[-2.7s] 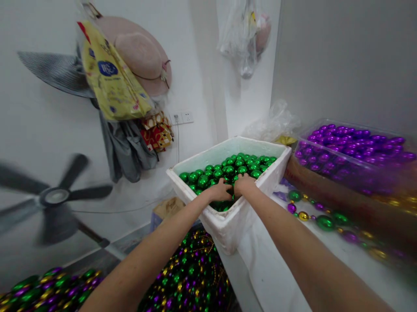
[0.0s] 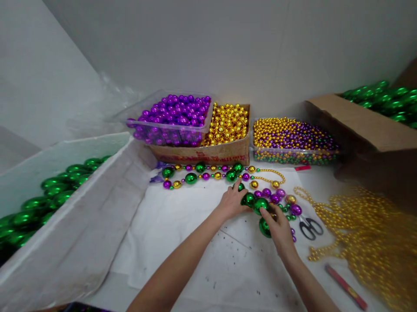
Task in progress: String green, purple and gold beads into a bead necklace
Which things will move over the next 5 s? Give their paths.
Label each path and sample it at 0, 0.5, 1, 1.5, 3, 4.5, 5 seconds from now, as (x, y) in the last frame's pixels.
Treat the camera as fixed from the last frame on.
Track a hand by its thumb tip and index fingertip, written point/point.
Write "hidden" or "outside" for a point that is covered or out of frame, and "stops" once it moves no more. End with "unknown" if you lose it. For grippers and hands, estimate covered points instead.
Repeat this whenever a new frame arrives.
large green bead: (266, 227) (255, 222) (252, 223) stops
large green bead: (261, 206) (257, 206) (250, 207) stops
large green bead: (250, 200) (251, 197) (255, 192) stops
long beading needle: (235, 238) (235, 238) (235, 238) (244, 243) hidden hidden hidden
left hand: (250, 210)/(249, 193) (249, 207)/(245, 180) (246, 195)/(244, 181) (232, 235)/(238, 230) (323, 275)/(337, 298) (271, 210)/(273, 206) (268, 207)/(270, 205)
right hand: (262, 211)/(263, 206) (255, 209)/(264, 196) (264, 212)/(272, 198) (264, 256)/(257, 259) unknown

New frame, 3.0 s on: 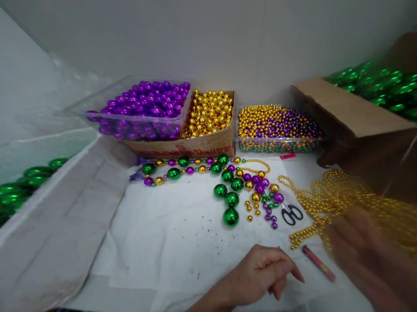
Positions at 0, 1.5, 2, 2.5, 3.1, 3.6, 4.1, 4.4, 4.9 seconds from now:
long beading needle: hidden hidden hidden (283, 243) (274, 235) (280, 222) (269, 233) (269, 234) (266, 230)
small green bead: hidden (254, 202) (250, 202) (254, 200) (281, 265) stops
medium gold bead: hidden (256, 197) (256, 197) (256, 197) (256, 197) (249, 196) (242, 194) (240, 196) (248, 205)
left hand: (292, 266)/(305, 285) (251, 204)/(253, 199) (249, 200)/(250, 198) (251, 200)/(250, 200) (273, 226)/(275, 232) (264, 198)/(263, 193) (236, 186)/(246, 193) (234, 188)/(244, 193) (242, 197)/(252, 197)

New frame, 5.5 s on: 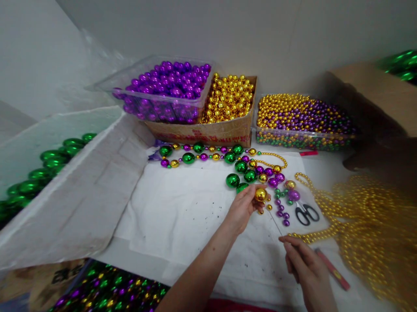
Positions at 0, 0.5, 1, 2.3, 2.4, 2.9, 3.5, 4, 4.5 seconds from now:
long beading needle: (275, 223) (276, 223) (291, 227) (294, 234) (295, 234) (289, 227) (287, 228) (264, 219) (287, 221)
medium gold bead: (261, 195) (264, 194) (268, 202) (272, 215) (272, 215) (275, 217) (274, 219) (272, 228) (302, 268)
left hand: (256, 186)/(266, 187) (260, 191)/(265, 187) (265, 196)/(269, 199) (268, 206)/(271, 211) (268, 206)/(271, 211) (271, 209)/(274, 212) (268, 209)/(275, 213) (264, 210)/(273, 217) (273, 216)/(280, 212)
right hand: (285, 244)/(280, 242) (286, 245)/(280, 240) (305, 245)/(307, 244) (310, 252)/(307, 246) (309, 255)/(306, 249) (299, 238)/(294, 231) (296, 239)/(294, 233) (287, 249)/(284, 238) (301, 236)/(294, 231)

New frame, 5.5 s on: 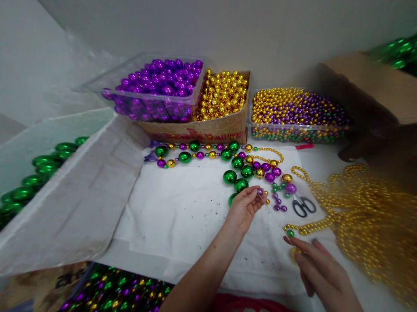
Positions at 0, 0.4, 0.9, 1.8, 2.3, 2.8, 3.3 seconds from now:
large green bead: (233, 200) (233, 200) (233, 200) (233, 200) (226, 200) stops
long beading needle: (274, 218) (276, 219) (276, 221) (262, 216) (257, 221) (253, 227) (253, 228)
small purple bead: (259, 192) (259, 192) (260, 194) (272, 247) (275, 256) stops
left hand: (258, 191)/(258, 188) (258, 191)/(256, 190) (261, 194)/(255, 190) (259, 212)/(258, 214) (223, 194)/(229, 196) (219, 194)/(227, 196) (218, 194)/(227, 198)
right hand: (296, 252)/(286, 239) (299, 254)/(289, 241) (299, 256)/(288, 243) (275, 232)/(271, 235) (279, 241)/(270, 232) (282, 256)/(272, 246) (283, 257)/(273, 247)

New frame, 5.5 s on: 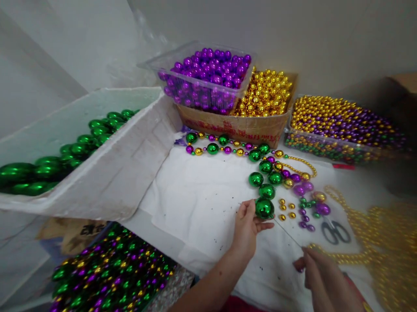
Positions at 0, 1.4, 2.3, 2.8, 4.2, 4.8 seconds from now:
large green bead: (264, 209) (273, 216) (293, 266) (299, 263) stops
long beading needle: (288, 234) (290, 228) (289, 228) (353, 205) (289, 235) (341, 230)
small gold bead: hidden hidden hidden hidden (275, 208) (337, 247)
left hand: (254, 201)/(257, 205) (262, 205)/(274, 213) (287, 206)/(294, 211) (299, 219)/(300, 216) (277, 210)/(272, 200) (335, 213)/(334, 205)
right hand: (306, 258)/(304, 253) (300, 240)/(288, 227) (295, 245)/(287, 244) (339, 245)/(331, 245) (313, 273)/(303, 264) (340, 259)/(333, 255)

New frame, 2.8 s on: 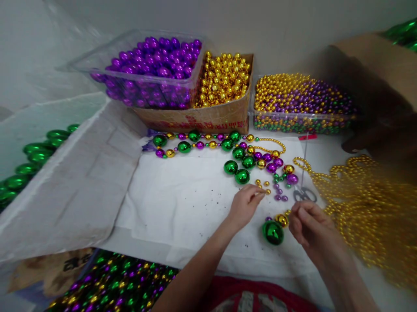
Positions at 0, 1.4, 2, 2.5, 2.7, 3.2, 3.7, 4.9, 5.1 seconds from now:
long beading needle: (304, 172) (262, 212) (303, 195) (276, 200) (274, 202) (275, 204) (280, 208) (237, 183) (245, 192)
small gold bead: hidden (247, 192) (302, 210) (289, 220) (287, 224) (286, 223) (288, 221) hidden hidden
medium purple bead: (292, 179) (292, 179) (294, 178) (261, 174) (257, 174) (262, 180) (266, 186) (256, 213) (259, 225)
left hand: (267, 196)/(268, 193) (248, 193)/(245, 185) (300, 182)/(298, 175) (258, 171)/(259, 171) (254, 171)/(256, 172) (260, 178)/(260, 172) (268, 188)/(269, 179) (235, 175)/(245, 178) (243, 183)/(253, 188)
right hand: (296, 210)/(292, 211) (282, 238)/(276, 234) (303, 220)/(300, 218) (294, 228)/(288, 229) (294, 234)/(289, 233) (291, 233)/(287, 232) (291, 229)/(289, 227) (258, 206)/(251, 209) (265, 215)/(261, 222)

